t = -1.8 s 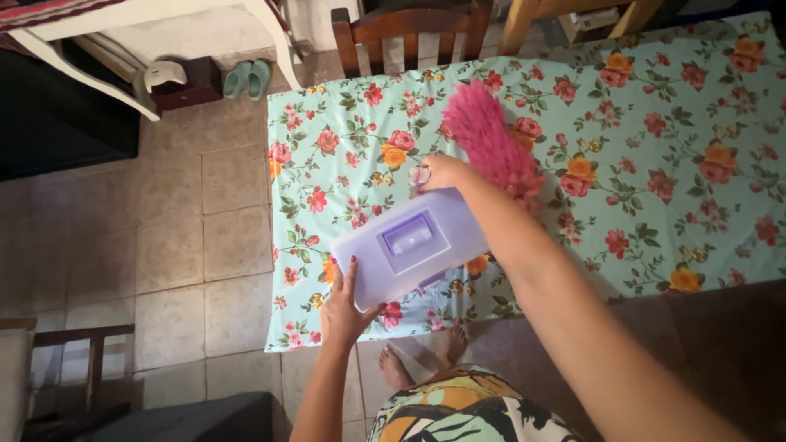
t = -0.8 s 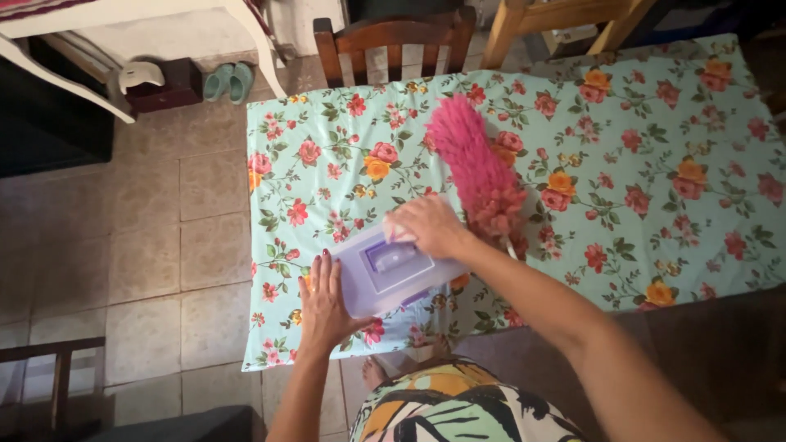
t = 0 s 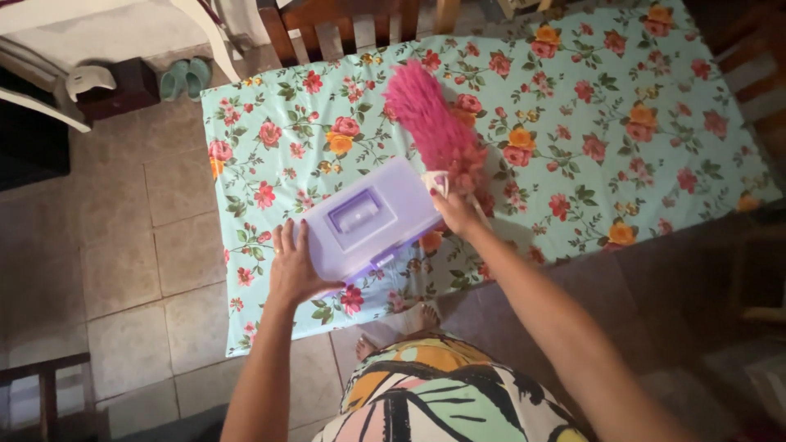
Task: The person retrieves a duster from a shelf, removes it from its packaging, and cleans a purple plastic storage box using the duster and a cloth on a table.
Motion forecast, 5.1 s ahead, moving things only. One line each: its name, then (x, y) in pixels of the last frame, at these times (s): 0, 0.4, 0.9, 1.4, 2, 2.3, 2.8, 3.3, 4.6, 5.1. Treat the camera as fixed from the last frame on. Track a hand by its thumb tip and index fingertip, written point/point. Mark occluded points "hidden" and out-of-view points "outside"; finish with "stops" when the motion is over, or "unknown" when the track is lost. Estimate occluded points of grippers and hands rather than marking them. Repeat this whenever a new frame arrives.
purple plastic storage box: (366, 223) (363, 220) (357, 217) (351, 214) (347, 211) (346, 211) (347, 210) (346, 212) stops
small white-pink cloth: (436, 183) (434, 183) (430, 189) (376, 224) (409, 205) (385, 232) (326, 262) (313, 272) (446, 196) (318, 209)
left hand: (347, 289)/(305, 221) (331, 276)/(295, 211) (320, 267)/(291, 204) (315, 265)/(286, 201) (312, 257)/(281, 199) (312, 257)/(283, 197) (311, 255)/(289, 195) (316, 257)/(290, 198) (317, 261)/(287, 201) (317, 265)/(289, 203)
right hand: (425, 192)/(431, 207) (438, 205)/(433, 191) (432, 195)/(426, 191) (384, 246)/(372, 226) (391, 243)/(404, 210) (342, 274)/(365, 243) (314, 313)/(319, 265) (322, 310)/(309, 277) (449, 209)/(454, 200) (322, 230)/(302, 225)

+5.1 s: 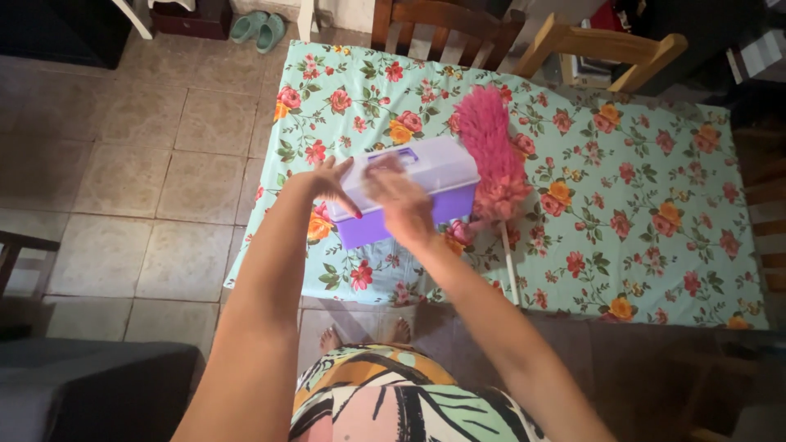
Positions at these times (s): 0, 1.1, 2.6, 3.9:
purple plastic storage box: (403, 190) (408, 203) (385, 195) (380, 191)
small white-pink cloth: (382, 171) (364, 182) (464, 217) (462, 236)
left hand: (361, 220)/(351, 158) (367, 257)/(350, 189) (345, 240)/(317, 187) (362, 163)/(361, 161)
right hand: (377, 191)/(364, 178) (356, 214)/(346, 186) (459, 217)/(459, 225) (466, 220)/(471, 206)

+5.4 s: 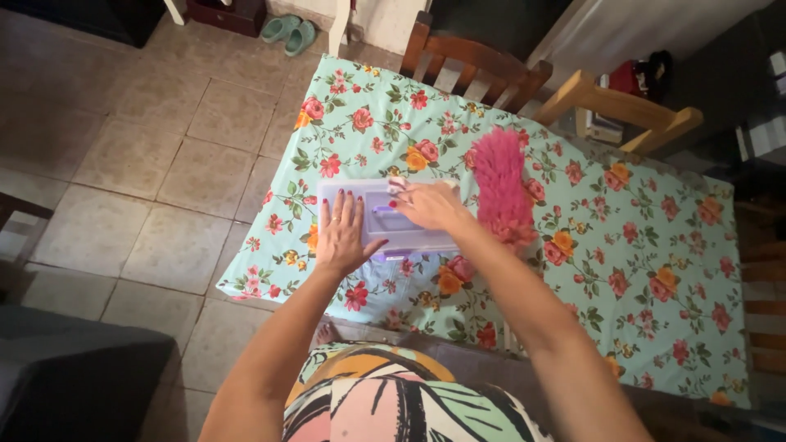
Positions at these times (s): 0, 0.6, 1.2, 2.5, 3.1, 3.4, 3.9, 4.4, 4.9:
small white-pink cloth: (399, 187) (404, 194) (322, 189) (457, 274) (450, 196) (476, 216) (382, 237) (318, 184) (331, 202)
left hand: (388, 243)/(361, 201) (389, 248)/(358, 202) (379, 248)/(313, 198) (376, 244)/(327, 200) (373, 247)/(327, 202) (369, 247)/(326, 202) (316, 201)/(321, 193) (339, 262)/(309, 239) (350, 253)/(333, 242)
right hand: (393, 207)/(395, 206) (411, 204)/(416, 205) (335, 202)/(312, 186) (462, 254)/(461, 251) (441, 222)/(440, 202) (476, 222)/(476, 212) (386, 257)/(376, 244) (319, 219)/(316, 187) (317, 238)/(324, 236)

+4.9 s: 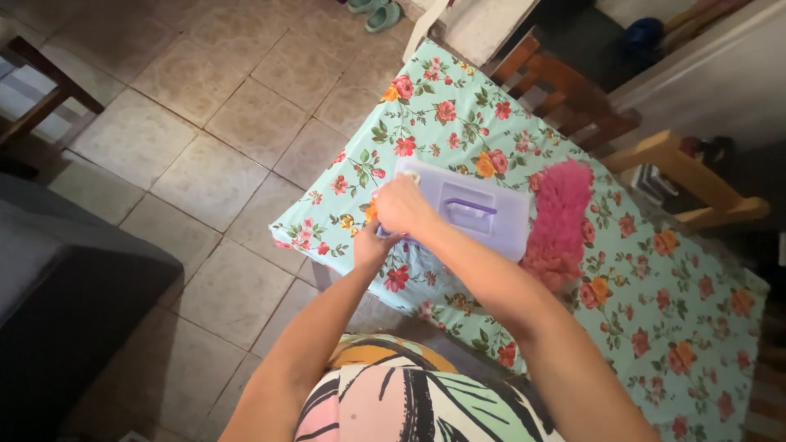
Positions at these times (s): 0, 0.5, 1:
small white-pink cloth: (407, 179) (414, 237) (439, 249)
left hand: (406, 234)/(390, 219) (388, 209)/(382, 166) (416, 198)/(411, 163)
right hand: (382, 209)/(388, 209) (390, 248)/(378, 237) (434, 255)/(432, 249)

